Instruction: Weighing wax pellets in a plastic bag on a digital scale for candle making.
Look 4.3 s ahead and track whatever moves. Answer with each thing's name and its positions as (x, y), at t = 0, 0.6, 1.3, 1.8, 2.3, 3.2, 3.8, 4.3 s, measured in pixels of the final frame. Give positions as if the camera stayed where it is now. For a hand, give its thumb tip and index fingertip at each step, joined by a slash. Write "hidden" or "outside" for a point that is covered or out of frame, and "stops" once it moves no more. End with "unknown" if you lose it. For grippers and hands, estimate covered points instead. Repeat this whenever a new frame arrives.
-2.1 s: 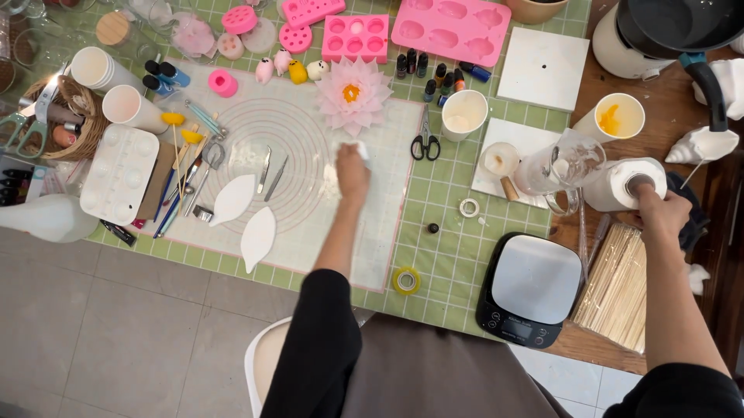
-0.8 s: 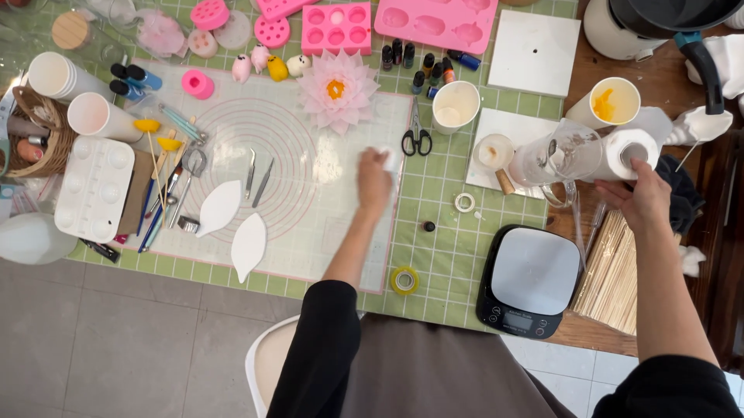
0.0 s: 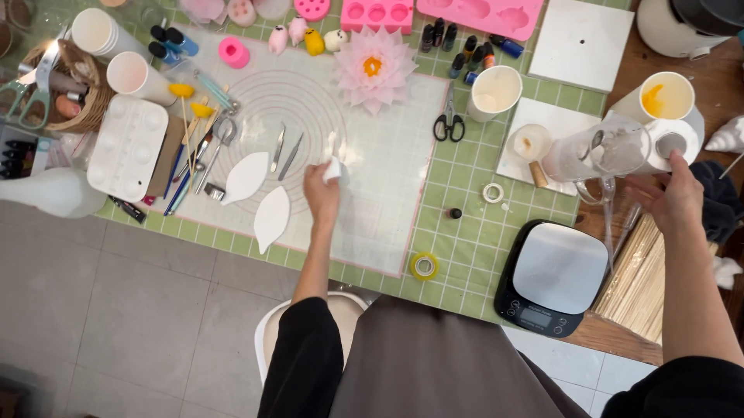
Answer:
crumpled white tissue: (332, 170) (376, 218) (366, 243) (374, 262) (459, 279) (373, 221) (350, 210) (278, 237)
yellow tape roll: (424, 266) (424, 266) (563, 268) (554, 262) (553, 244) stops
white petal-shaped mold: (272, 217) (272, 217) (272, 217) (272, 217) (272, 217) (267, 192) (199, 207) (207, 200)
left hand: (333, 180)/(332, 163) (378, 237)/(377, 215) (372, 257)/(365, 239) (386, 272)/(378, 259) (447, 269)/(449, 260) (276, 206)/(245, 183) (172, 199)/(195, 186) (180, 188)/(214, 178)
right hand: (676, 152)/(663, 161) (448, 313)/(451, 275) (551, 279)/(560, 266) (545, 282)/(551, 277) (482, 285)/(479, 274) (386, 213)/(376, 210) (346, 217)/(350, 209) (290, 251)/(276, 241)

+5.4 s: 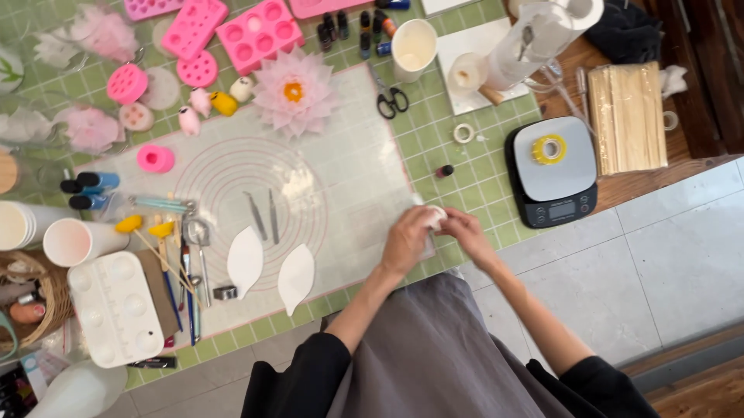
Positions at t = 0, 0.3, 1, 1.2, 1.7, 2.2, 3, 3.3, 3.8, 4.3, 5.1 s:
crumpled white tissue: (434, 217) (412, 124) (450, 126) (438, 116) (480, 136) (394, 75) (453, 159) (441, 128) (491, 140) (429, 161) (494, 198)
white tape ring: (464, 132) (464, 132) (583, 97) (578, 112) (584, 111) stops
small black-capped dye bottle: (444, 171) (444, 171) (444, 171) (444, 171) (438, 175) (469, 163) (541, 115) (535, 118) (535, 123) stops
left hand: (427, 228)/(434, 210) (413, 130)/(410, 123) (445, 130)/(449, 123) (443, 126)/(445, 120) (473, 138)/(480, 136) (397, 82)/(396, 76) (447, 166)/(449, 160) (440, 134)/(442, 123) (489, 147)/(497, 138) (429, 168)/(436, 156) (488, 204)/(500, 196)
right hand: (443, 220)/(435, 210) (476, 149)/(479, 134) (585, 91)/(595, 89) (575, 106)/(587, 98) (436, 175)/(445, 160) (466, 159)/(472, 147) (541, 107)/(550, 98) (534, 114)/(541, 105) (539, 133)/(547, 114) (581, 159)/(604, 124) (630, 181)/(633, 167)

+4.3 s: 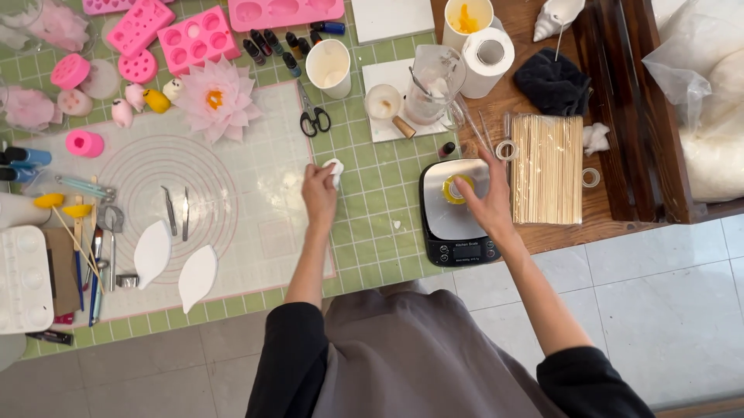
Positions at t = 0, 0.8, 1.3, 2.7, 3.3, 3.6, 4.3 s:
crumpled white tissue: (334, 171) (393, 213) (354, 217) (399, 207) (377, 197) (361, 189) (382, 220)
small white tissue wad: (595, 138) (595, 138) (587, 134) (497, 229) (485, 257) (445, 275) (439, 265)
digital kitchen scale: (460, 212) (460, 212) (460, 212) (461, 198) (463, 192) stops
left hand: (332, 177)/(338, 166) (384, 219)/(396, 212) (351, 222)/(353, 210) (425, 229)/(428, 201) (390, 224)/(398, 210) (366, 201)/(364, 194) (377, 220)/(385, 213)
right hand: (456, 182)/(481, 150) (505, 209)/(510, 195) (596, 158)/(604, 130) (515, 240)/(510, 238) (501, 269)/(495, 268) (460, 283)/(454, 285) (444, 280)/(439, 280)

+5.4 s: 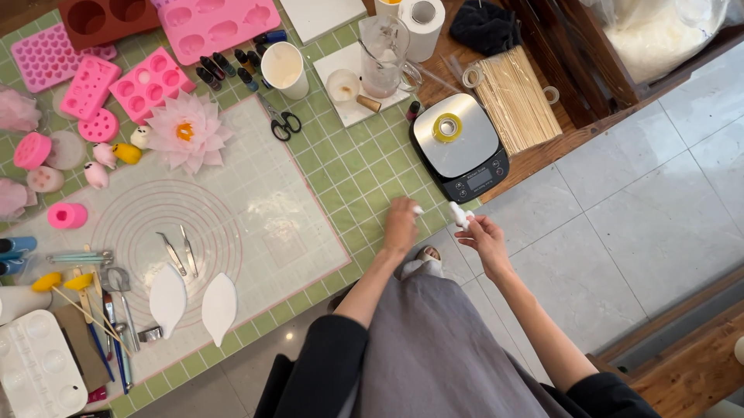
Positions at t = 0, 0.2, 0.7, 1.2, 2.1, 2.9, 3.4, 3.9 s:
crumpled white tissue: (415, 209) (375, 212) (430, 207) (456, 222) (639, 158) outside outside (644, 17)
small white tissue wad: (459, 215) (468, 219) (459, 241) (520, 217) (658, 160) outside outside (656, 6)
clear tape ring: (551, 95) (551, 95) (551, 95) (551, 95) (551, 95) (697, 60) hidden hidden
left hand: (410, 216)/(413, 208) (376, 211)/(373, 206) (431, 205)/(432, 203) (457, 222)/(457, 216) (625, 102)/(626, 87) outside outside outside
right hand: (472, 219)/(466, 222) (480, 224)/(474, 226) (467, 242)/(463, 246) (461, 228)/(453, 228) (670, 153)/(651, 152) outside outside outside/(657, 13)

